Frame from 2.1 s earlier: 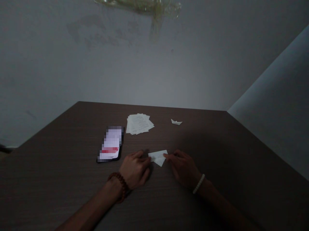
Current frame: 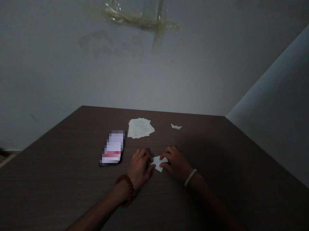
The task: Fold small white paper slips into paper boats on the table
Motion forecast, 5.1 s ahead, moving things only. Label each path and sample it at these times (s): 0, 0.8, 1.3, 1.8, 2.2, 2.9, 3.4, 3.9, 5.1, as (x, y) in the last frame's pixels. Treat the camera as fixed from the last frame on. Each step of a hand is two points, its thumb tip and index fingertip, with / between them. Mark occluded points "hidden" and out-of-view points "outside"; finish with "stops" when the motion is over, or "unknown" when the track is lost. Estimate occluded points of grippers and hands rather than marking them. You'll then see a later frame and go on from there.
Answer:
left hand: (153, 164)/(153, 163) (154, 163)/(156, 165) (151, 161)/(152, 162) (148, 159)/(150, 160) (146, 162)/(151, 162) (148, 163)/(147, 168) (152, 164)/(150, 164) stops
right hand: (161, 166)/(161, 160) (158, 164)/(158, 164) (166, 160)/(165, 159) (167, 156)/(167, 158) (165, 161)/(162, 162) (163, 166)/(163, 165) (164, 165)/(163, 165) (161, 163)/(163, 164) (160, 165)/(158, 165)

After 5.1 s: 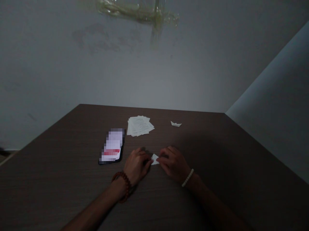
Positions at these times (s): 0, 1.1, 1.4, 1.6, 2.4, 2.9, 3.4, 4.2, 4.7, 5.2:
left hand: (151, 160)/(150, 164) (152, 161)/(150, 164) (151, 162)/(151, 163) (151, 162)/(151, 164) (152, 163)/(151, 163) (152, 166)/(152, 167) (153, 166)/(151, 170) (153, 164)/(149, 166) stops
right hand: (160, 162)/(158, 162) (164, 167)/(158, 165) (164, 170)/(154, 166) (165, 170)/(155, 166) (166, 166)/(162, 163) (163, 166)/(163, 167) (162, 165)/(164, 166) (160, 164)/(163, 164) (161, 165)/(164, 164) (166, 164)/(167, 165)

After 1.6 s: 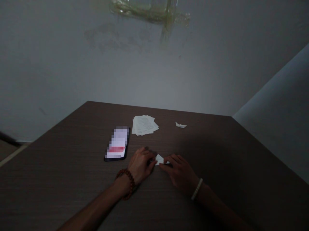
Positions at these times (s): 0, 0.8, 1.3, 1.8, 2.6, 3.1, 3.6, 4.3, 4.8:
left hand: (155, 161)/(154, 163) (156, 163)/(155, 163) (156, 166)/(155, 167) (156, 165)/(154, 170) (156, 164)/(153, 166) (156, 164)/(152, 166) (156, 164)/(152, 165) (155, 160)/(150, 160) (155, 160)/(151, 159)
right hand: (168, 171)/(159, 166) (170, 167)/(166, 163) (167, 167)/(167, 167) (166, 166)/(167, 167) (163, 164)/(166, 164) (164, 165)/(167, 165) (170, 165)/(171, 166) (172, 178)/(162, 174) (170, 182)/(163, 182)

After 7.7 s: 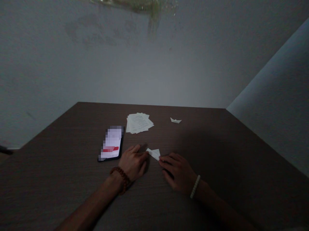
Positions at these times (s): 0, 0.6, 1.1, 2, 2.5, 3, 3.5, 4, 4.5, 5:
folded white paper slip: (155, 154) (156, 154) (155, 155) (153, 151) (154, 151) (151, 148) (151, 148) (151, 149) (152, 150) (152, 152)
left hand: (145, 161)/(148, 158) (146, 166)/(156, 160) (145, 163)/(150, 157) (146, 166)/(147, 165) (147, 163)/(146, 163) (146, 153)/(146, 151) (145, 151)/(146, 150) (143, 153)/(146, 149) (145, 153)/(147, 154) (146, 155)/(146, 159)
right hand: (164, 172)/(158, 164) (164, 169)/(159, 164) (167, 169)/(162, 165) (158, 165)/(151, 155) (166, 157)/(164, 155) (155, 152)/(156, 149) (156, 152)/(155, 148) (155, 152)/(155, 151) (158, 151)/(157, 153) (157, 157)/(155, 156)

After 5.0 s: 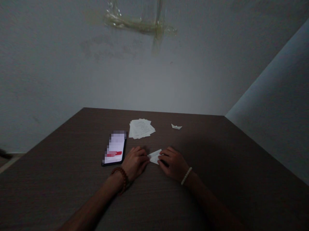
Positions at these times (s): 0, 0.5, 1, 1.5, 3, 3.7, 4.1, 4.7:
left hand: (148, 160)/(148, 164) (147, 160)/(148, 162) (148, 159)/(148, 160) (141, 160)/(148, 160) (144, 164)/(149, 162) (145, 166)/(150, 164) (145, 166)/(153, 162) (155, 168)/(154, 164)
right hand: (159, 162)/(158, 161) (159, 165)/(151, 164) (159, 166)/(150, 165) (159, 165)/(151, 161) (159, 165)/(153, 163) (159, 165)/(153, 163) (163, 156)/(159, 148) (163, 154)/(160, 150)

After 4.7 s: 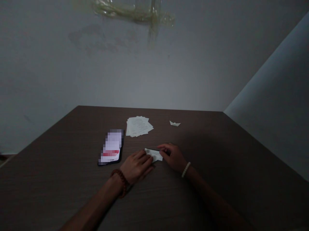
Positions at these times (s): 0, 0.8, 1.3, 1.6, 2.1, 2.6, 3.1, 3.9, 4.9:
left hand: (153, 166)/(152, 162) (149, 164)/(150, 162) (151, 166)/(153, 166) (151, 167)/(153, 165) (150, 169)/(155, 165) (152, 170)/(159, 162) (152, 171)/(160, 163) (151, 170)/(157, 165) (152, 170)/(157, 165)
right hand: (161, 152)/(158, 148) (160, 160)/(158, 160) (160, 157)/(159, 159) (160, 158)/(159, 158) (160, 158)/(159, 158) (158, 155)/(159, 156) (167, 162)/(159, 160) stops

